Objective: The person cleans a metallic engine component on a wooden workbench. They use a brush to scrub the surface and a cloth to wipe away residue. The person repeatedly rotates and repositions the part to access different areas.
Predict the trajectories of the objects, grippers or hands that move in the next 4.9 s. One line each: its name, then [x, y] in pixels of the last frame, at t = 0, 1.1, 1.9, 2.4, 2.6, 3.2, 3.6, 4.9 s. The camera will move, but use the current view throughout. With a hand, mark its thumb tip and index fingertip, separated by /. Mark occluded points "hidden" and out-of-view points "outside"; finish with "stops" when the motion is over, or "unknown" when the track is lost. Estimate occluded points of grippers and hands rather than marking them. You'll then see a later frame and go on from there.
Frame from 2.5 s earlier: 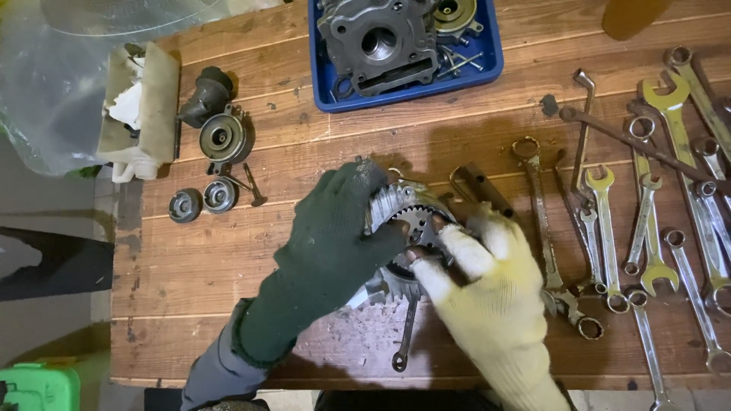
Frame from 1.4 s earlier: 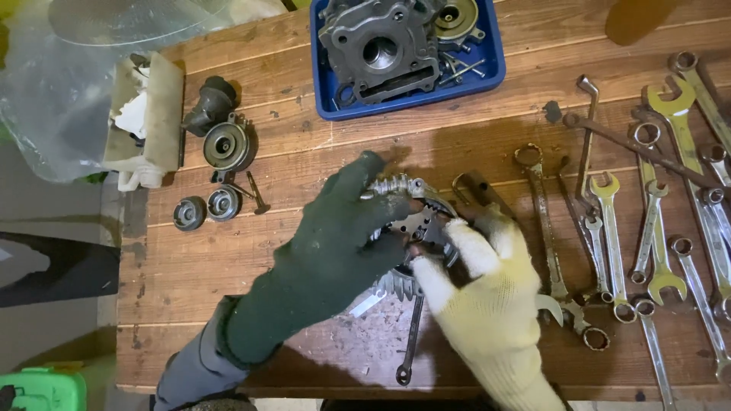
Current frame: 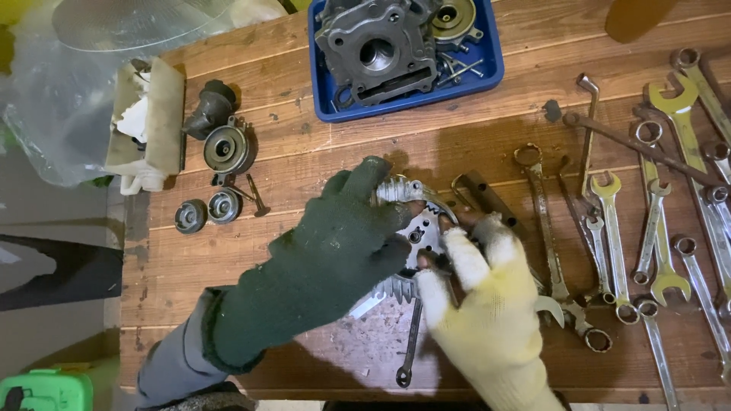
toothed steel cam sprocket: [420, 234] [421, 233] [388, 224] [391, 222] [394, 223] [396, 223] [389, 222] [387, 219]
finned silver cylinder head: [402, 241] [402, 240] [374, 226] [371, 224] [372, 224] [378, 226] [374, 226] [372, 222]
left hand: [402, 241]/[415, 207] [405, 244]/[423, 209] [373, 224]/[391, 213] [373, 223]/[368, 231] [377, 229]/[390, 214] [387, 227]/[369, 240] [377, 229]/[353, 233] [376, 223]/[392, 198]
right hand: [428, 264]/[451, 228] [416, 262]/[444, 222] [413, 248]/[415, 211] [399, 280]/[415, 214] [404, 282]/[421, 218] [404, 284]/[417, 235] [405, 276]/[412, 225] [391, 233]/[408, 198]

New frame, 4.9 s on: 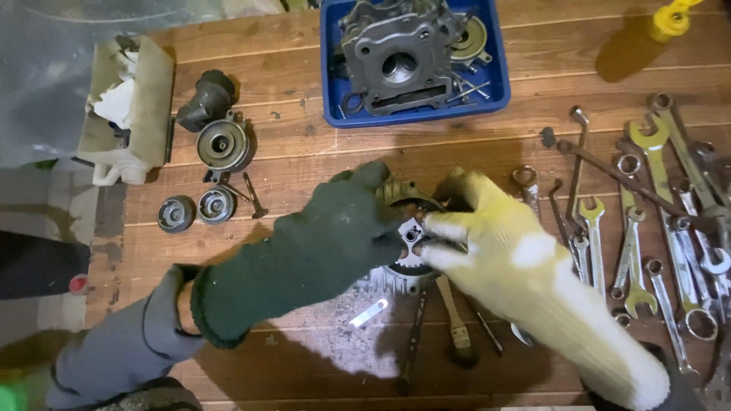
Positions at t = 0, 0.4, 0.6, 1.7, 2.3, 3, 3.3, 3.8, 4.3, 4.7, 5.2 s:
large combination wrench: [531, 203] [531, 203] [531, 203] [531, 203] [531, 203] [552, 242] [607, 232] [563, 287] [509, 284] [507, 287] [503, 285]
left hand: [402, 239]/[418, 214] [403, 242]/[382, 241] [401, 235]/[365, 245] [399, 240]/[370, 243] [399, 228]/[407, 202] [394, 218]/[414, 173] [398, 218]/[419, 168] [400, 212]/[421, 174] [400, 212]/[418, 177] [403, 225]/[409, 217] [403, 227]/[399, 224]
right hand: [418, 249]/[429, 215] [517, 264]/[528, 223] [535, 269]/[536, 235] [451, 264]/[450, 237] [582, 252]/[592, 224] [541, 259]/[564, 223] [588, 258]/[584, 247] [622, 350]/[624, 329] [496, 299]/[502, 295] [493, 302]/[504, 295] [486, 304]/[502, 298]

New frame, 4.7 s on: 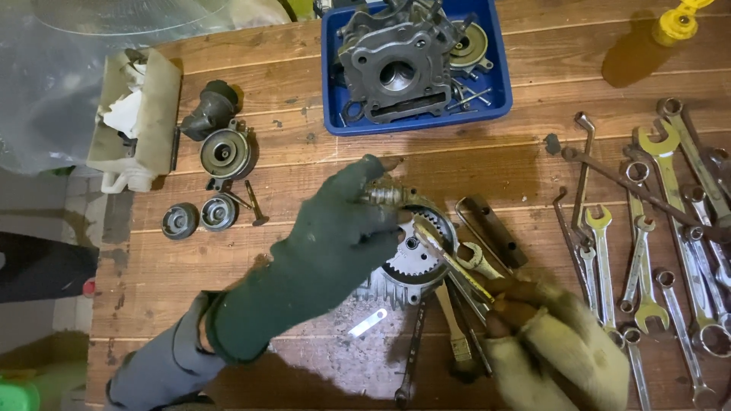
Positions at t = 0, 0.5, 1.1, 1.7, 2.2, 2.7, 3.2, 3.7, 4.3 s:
large combination wrench: [493, 301] [490, 300] [481, 308] [485, 307] [485, 310] [480, 317] [480, 315] [493, 309] [480, 306]
left hand: [399, 233]/[406, 225] [399, 235]/[395, 232] [398, 232]/[378, 244] [393, 239]/[405, 231] [397, 244]/[397, 235] [397, 245]/[403, 231] [396, 242]/[408, 230] [397, 244]/[390, 243] [408, 247]/[415, 225]
right hand: [490, 314]/[501, 307] [483, 316]/[498, 310] [477, 329]/[492, 316] [483, 333]/[488, 314] [479, 329]/[490, 320] [484, 339]/[485, 322] [478, 336]/[485, 326] [483, 317]/[497, 321] [474, 339]/[480, 332]

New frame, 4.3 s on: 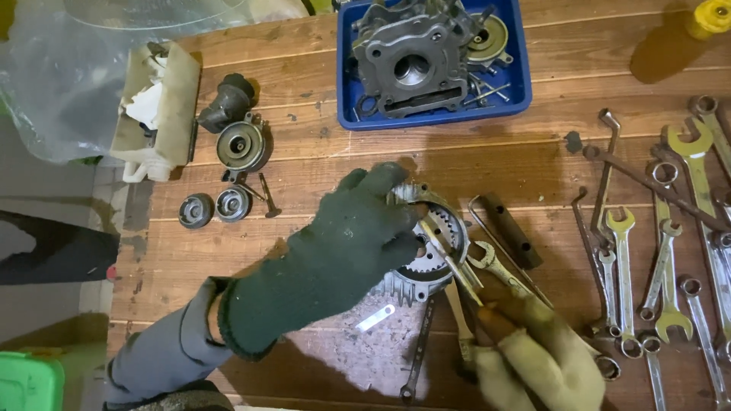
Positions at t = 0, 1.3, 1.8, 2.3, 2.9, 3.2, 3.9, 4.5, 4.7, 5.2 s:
large combination wrench: [482, 306] [529, 307] [581, 281] [594, 302] [483, 312] [476, 318] [472, 327] [493, 324] [528, 315] [549, 313]
left hand: [413, 245]/[422, 222] [412, 239]/[419, 219] [405, 229]/[394, 231] [403, 236]/[400, 227] [400, 240]/[387, 238] [401, 237]/[383, 244] [400, 235]/[384, 233] [400, 238]/[382, 248] [401, 237]/[394, 246] [408, 251]/[399, 237]
right hand: [479, 339]/[486, 333] [539, 326]/[523, 296] [570, 296]/[579, 298] [652, 333]/[614, 320] [478, 341]/[479, 324] [475, 370]/[485, 326] [470, 337]/[471, 308] [523, 330]/[532, 307] [525, 343]/[533, 328] [549, 330]/[570, 325]

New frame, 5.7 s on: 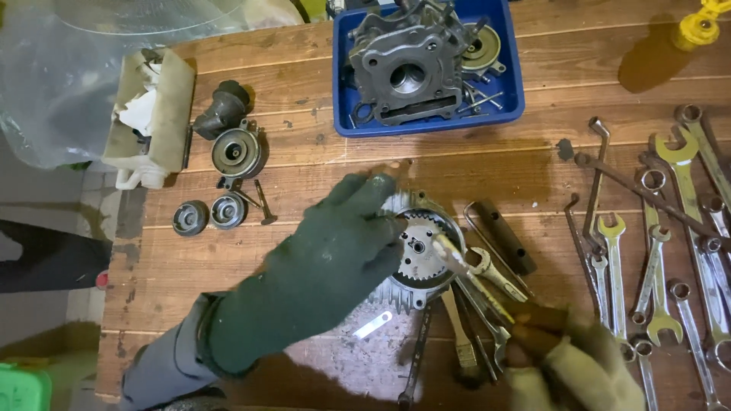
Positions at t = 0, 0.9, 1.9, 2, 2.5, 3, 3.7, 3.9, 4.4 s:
large combination wrench: [512, 322] [474, 341] [486, 352] [487, 347] [478, 338] [470, 341] [506, 343] [516, 333] [518, 324]
left hand: [401, 244]/[393, 243] [401, 233]/[383, 172] [411, 262]/[399, 241] [412, 261]/[392, 247] [403, 248]/[397, 249] [406, 247]/[402, 243] [417, 279]/[398, 233] [416, 276]/[392, 244] [413, 302]/[409, 271]
right hand: [508, 350]/[526, 336] [480, 357]/[473, 334] [513, 348]/[492, 342] [500, 364]/[495, 336] [485, 361]/[477, 348] [473, 360]/[469, 357] [508, 375]/[516, 352] [517, 358]/[525, 350] [522, 347]/[522, 331]

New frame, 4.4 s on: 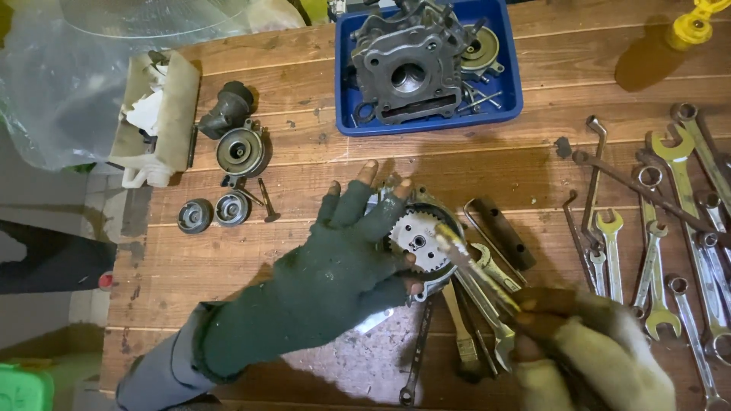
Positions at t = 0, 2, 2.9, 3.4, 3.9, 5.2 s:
large combination wrench: [516, 308] [487, 315] [519, 320] [535, 286] [522, 278] [530, 215]
left hand: [414, 289]/[411, 261] [410, 309]/[422, 247] [410, 318]/[412, 248] [407, 254]/[446, 193] [419, 219]/[418, 230] [393, 240]/[422, 166]
right hand: [521, 331]/[521, 314] [484, 345]/[480, 314] [514, 350]/[526, 339] [528, 312]/[521, 293] [528, 272]/[505, 262] [442, 278]/[437, 226]

